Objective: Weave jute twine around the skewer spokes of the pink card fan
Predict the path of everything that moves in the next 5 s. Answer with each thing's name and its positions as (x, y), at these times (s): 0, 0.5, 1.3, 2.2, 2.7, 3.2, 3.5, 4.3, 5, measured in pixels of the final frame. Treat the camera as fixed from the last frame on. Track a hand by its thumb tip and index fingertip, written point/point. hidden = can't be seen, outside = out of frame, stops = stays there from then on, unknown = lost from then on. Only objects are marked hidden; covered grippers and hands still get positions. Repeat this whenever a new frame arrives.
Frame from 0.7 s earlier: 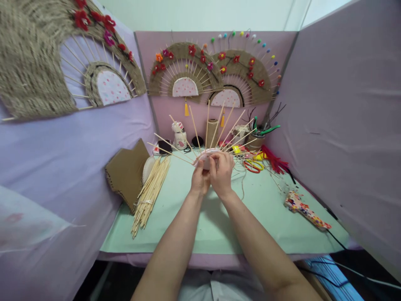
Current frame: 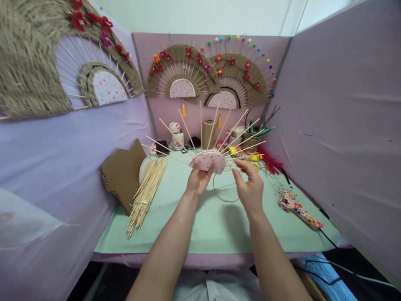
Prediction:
pink card fan with skewer spokes: (209, 161) (211, 160) (208, 162) (205, 160) (209, 161) (209, 167) (211, 170) stops
floral patterned hot glue gun: (296, 207) (296, 207) (296, 207) (304, 196) (296, 188) (238, 184) (240, 186) (244, 188) (243, 187)
strand of jute twine: (226, 199) (238, 189) (226, 200) (229, 200) (231, 201) (221, 201) stops
left hand: (198, 158)/(202, 156) (203, 160)/(213, 160) (210, 164)/(205, 159) (209, 165)/(203, 160) (213, 168)/(207, 159) (220, 175)/(216, 161) (223, 177)/(220, 165) stops
right hand: (235, 167)/(236, 159) (210, 170)/(207, 166) (244, 186)/(244, 175) (301, 201)/(300, 195) (278, 193)/(276, 196) (228, 189)/(227, 186) (230, 191)/(228, 188) (233, 194)/(231, 195) (233, 193)/(239, 201)

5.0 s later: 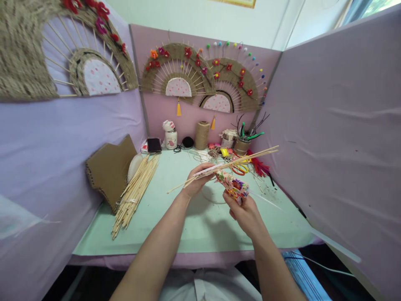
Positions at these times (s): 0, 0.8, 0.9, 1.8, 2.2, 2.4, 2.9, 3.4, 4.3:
pink card fan with skewer spokes: (204, 172) (205, 171) (205, 172) (205, 171) (205, 170) (206, 170) (206, 170) (207, 169) (203, 164)
floral patterned hot glue gun: (234, 187) (235, 185) (235, 186) (239, 184) (241, 183) (242, 182) (243, 181) (257, 189) (277, 202)
strand of jute twine: (214, 201) (214, 200) (214, 201) (216, 200) (218, 200) (219, 200) (219, 199) (220, 200) (212, 176)
left hand: (216, 177)/(215, 166) (215, 176)/(214, 166) (215, 176)/(214, 166) (215, 176)/(214, 165) (216, 176)/(214, 164) (216, 177)/(214, 165) (214, 176)/(213, 165) (213, 175)/(211, 163) (209, 168)/(210, 161)
right hand: (224, 192)/(229, 201) (224, 190)/(227, 199) (225, 191)/(226, 197) (229, 188)/(230, 196) (231, 187)/(228, 190) (231, 187)/(229, 189) (233, 186)/(231, 191) unknown

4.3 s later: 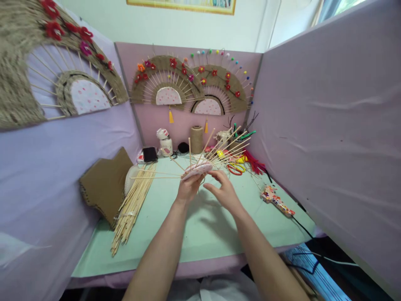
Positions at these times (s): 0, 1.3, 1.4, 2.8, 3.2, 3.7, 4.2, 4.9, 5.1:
strand of jute twine: (207, 181) (226, 200) (226, 200) (227, 191) stops
right hand: (208, 182)/(209, 174) (214, 163)/(215, 165) (215, 163)/(216, 165) (194, 174)/(190, 164) (194, 174)/(189, 163) (194, 177)/(191, 164) (196, 176)/(192, 163) (196, 175)/(196, 162) (194, 176)/(190, 165)

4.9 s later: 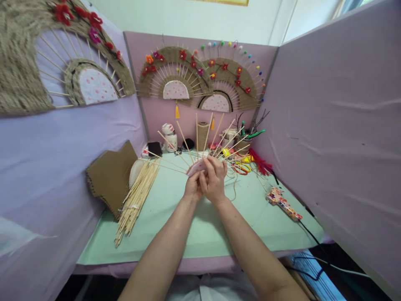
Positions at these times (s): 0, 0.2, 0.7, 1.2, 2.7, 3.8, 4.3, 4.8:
pink card fan with skewer spokes: (202, 166) (203, 166) (201, 165) (201, 166) (197, 164) (180, 157) (201, 161) (200, 162)
strand of jute twine: (235, 191) (235, 190) (235, 189) (236, 190) (236, 190) (227, 180) (222, 175) (230, 180)
left hand: (204, 171)/(206, 166) (203, 170)/(205, 164) (203, 170)/(204, 164) (202, 170)/(204, 164) (195, 166)/(193, 164) (179, 157)/(178, 156) (200, 162)/(201, 161) (194, 162)/(203, 160)
right hand: (202, 172)/(202, 158) (199, 173)/(196, 161) (209, 170)/(211, 157) (207, 170)/(208, 159) (211, 171)/(220, 159) (206, 172)/(207, 163) (219, 165)/(218, 165) (207, 173)/(205, 171)

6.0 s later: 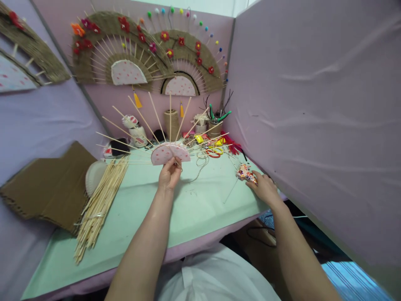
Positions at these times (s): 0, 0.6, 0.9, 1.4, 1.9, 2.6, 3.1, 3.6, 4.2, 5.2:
pink card fan with skewer spokes: (170, 153) (169, 153) (169, 153) (172, 159) (174, 162) stops
floral patterned hot glue gun: (247, 175) (258, 164) (225, 170) (202, 175) (204, 178) (200, 182) (202, 180) (204, 180) (203, 180) (207, 178)
strand of jute twine: (198, 174) (196, 175) (196, 175) (189, 181) stops
left hand: (173, 159)/(168, 157) (173, 158)/(168, 156) (173, 158)/(169, 155) (179, 161)/(176, 156) (182, 166)/(179, 157) (184, 166)/(181, 158) stops
right hand: (248, 181)/(252, 172) (252, 173)/(255, 175) (214, 183)/(217, 181) (195, 182)/(197, 176) (199, 185)/(200, 179) (196, 187)/(197, 185) (197, 185)/(199, 185) (198, 186)/(200, 185) (198, 186)/(199, 186) (201, 184)/(203, 187)

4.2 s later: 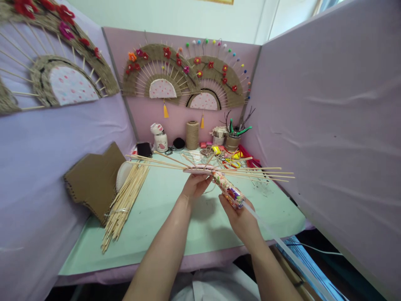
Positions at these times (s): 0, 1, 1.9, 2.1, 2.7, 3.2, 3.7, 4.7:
pink card fan with skewer spokes: (200, 171) (200, 170) (201, 168) (201, 167) (202, 167) (201, 167) (201, 167) (195, 161)
floral patterned hot glue gun: (229, 191) (233, 189) (235, 188) (236, 187) (237, 188) (238, 188) (238, 188) (278, 195)
strand of jute twine: (209, 191) (211, 190) (212, 190) (212, 190) (212, 189) (212, 189) (212, 190) (216, 183)
left hand: (208, 175)/(206, 166) (208, 173)/(206, 167) (206, 172)/(206, 166) (207, 171)/(206, 165) (206, 170)/(206, 164) (206, 169)/(206, 163) (205, 169)/(205, 162) (197, 164)/(193, 162)
right hand: (221, 195)/(221, 196) (224, 195)/(225, 197) (226, 194)/(224, 192) (227, 193)/(225, 190) (227, 193)/(225, 191) (228, 192)/(225, 191) (228, 193)/(226, 192) (275, 200)/(279, 200)

